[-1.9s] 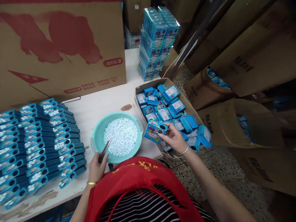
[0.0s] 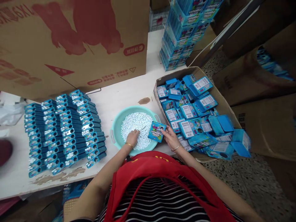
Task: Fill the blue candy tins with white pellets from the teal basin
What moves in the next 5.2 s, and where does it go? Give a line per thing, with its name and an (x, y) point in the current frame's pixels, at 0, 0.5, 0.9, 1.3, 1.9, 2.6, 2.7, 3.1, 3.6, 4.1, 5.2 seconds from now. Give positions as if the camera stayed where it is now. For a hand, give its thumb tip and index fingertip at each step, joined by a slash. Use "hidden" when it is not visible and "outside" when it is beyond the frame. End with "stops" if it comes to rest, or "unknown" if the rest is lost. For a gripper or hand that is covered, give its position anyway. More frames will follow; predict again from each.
blue candy tin: (157, 131) (153, 122) (142, 124) (142, 125) (148, 120) (143, 124) (142, 125) (144, 124) (146, 118) (144, 122) (146, 118)
narrow metal scoop: (142, 130) (136, 133) (133, 129) (137, 128) (137, 129) (137, 130) (136, 130) (129, 123) (133, 127) (136, 132) hidden
left hand: (134, 137)/(139, 134) (130, 138)/(134, 134) (125, 131)/(131, 130) (132, 131)/(135, 128) (136, 136)/(139, 136) (131, 135)/(133, 133) (131, 133)/(133, 133) (126, 128)/(128, 125) (137, 142)/(143, 141) (131, 137)/(134, 132) (136, 139)/(141, 138)
right hand: (161, 130)/(162, 126) (155, 127)/(156, 119) (146, 128)/(142, 121) (148, 129)/(142, 123) (150, 125)/(150, 118) (149, 128)/(145, 122) (148, 129)/(144, 123) (149, 128)/(146, 122) (149, 123)/(149, 117) (149, 126)/(146, 120) (148, 123)/(148, 117)

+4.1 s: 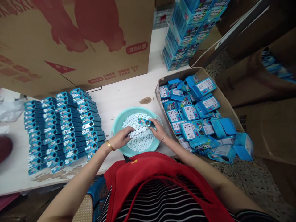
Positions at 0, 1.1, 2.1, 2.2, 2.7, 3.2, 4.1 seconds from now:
blue candy tin: (146, 123) (147, 119) (145, 127) (145, 128) (146, 125) (140, 134) (100, 98)
narrow metal scoop: (137, 132) hidden hidden hidden (129, 128) (136, 126) (131, 129)
left hand: (132, 137)/(136, 133) (137, 139)/(142, 138) (137, 131)/(141, 128) (137, 132)/(143, 128) (129, 133)/(129, 128) (134, 137)/(137, 132) (101, 98)/(101, 96)
right hand: (150, 127)/(148, 121) (150, 123)/(150, 117) (147, 131)/(143, 125) (147, 131)/(143, 125) (147, 128)/(149, 122) (143, 136)/(140, 131) (153, 138)/(158, 133)

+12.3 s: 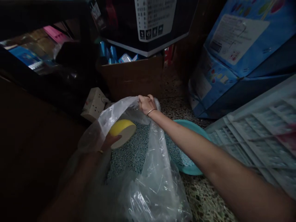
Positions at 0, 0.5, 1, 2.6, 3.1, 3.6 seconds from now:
yellow bowl: hidden (121, 131) (120, 140) hidden (140, 170) hidden
clear plastic bag of pellets: (132, 159) (131, 156) (130, 159) (134, 161) (135, 165) (135, 165)
right hand: (139, 100)/(137, 101) (132, 166)/(131, 145) (130, 189)/(131, 192) outside outside/(169, 218) outside/(169, 221)

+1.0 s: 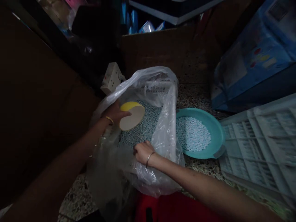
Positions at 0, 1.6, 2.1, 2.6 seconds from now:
yellow bowl: (131, 115) hidden (145, 143) hidden
clear plastic bag of pellets: (138, 133) (141, 135) (141, 139) (141, 139)
right hand: (136, 154)/(136, 156) (151, 194)/(151, 187) (167, 181)/(166, 176) (169, 184)/(166, 178)

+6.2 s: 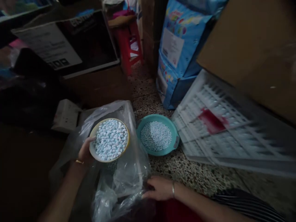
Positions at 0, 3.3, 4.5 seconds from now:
yellow bowl: (109, 140) hidden (129, 117)
right hand: (143, 199)/(150, 191) (158, 213)/(158, 200) (161, 204)/(162, 191)

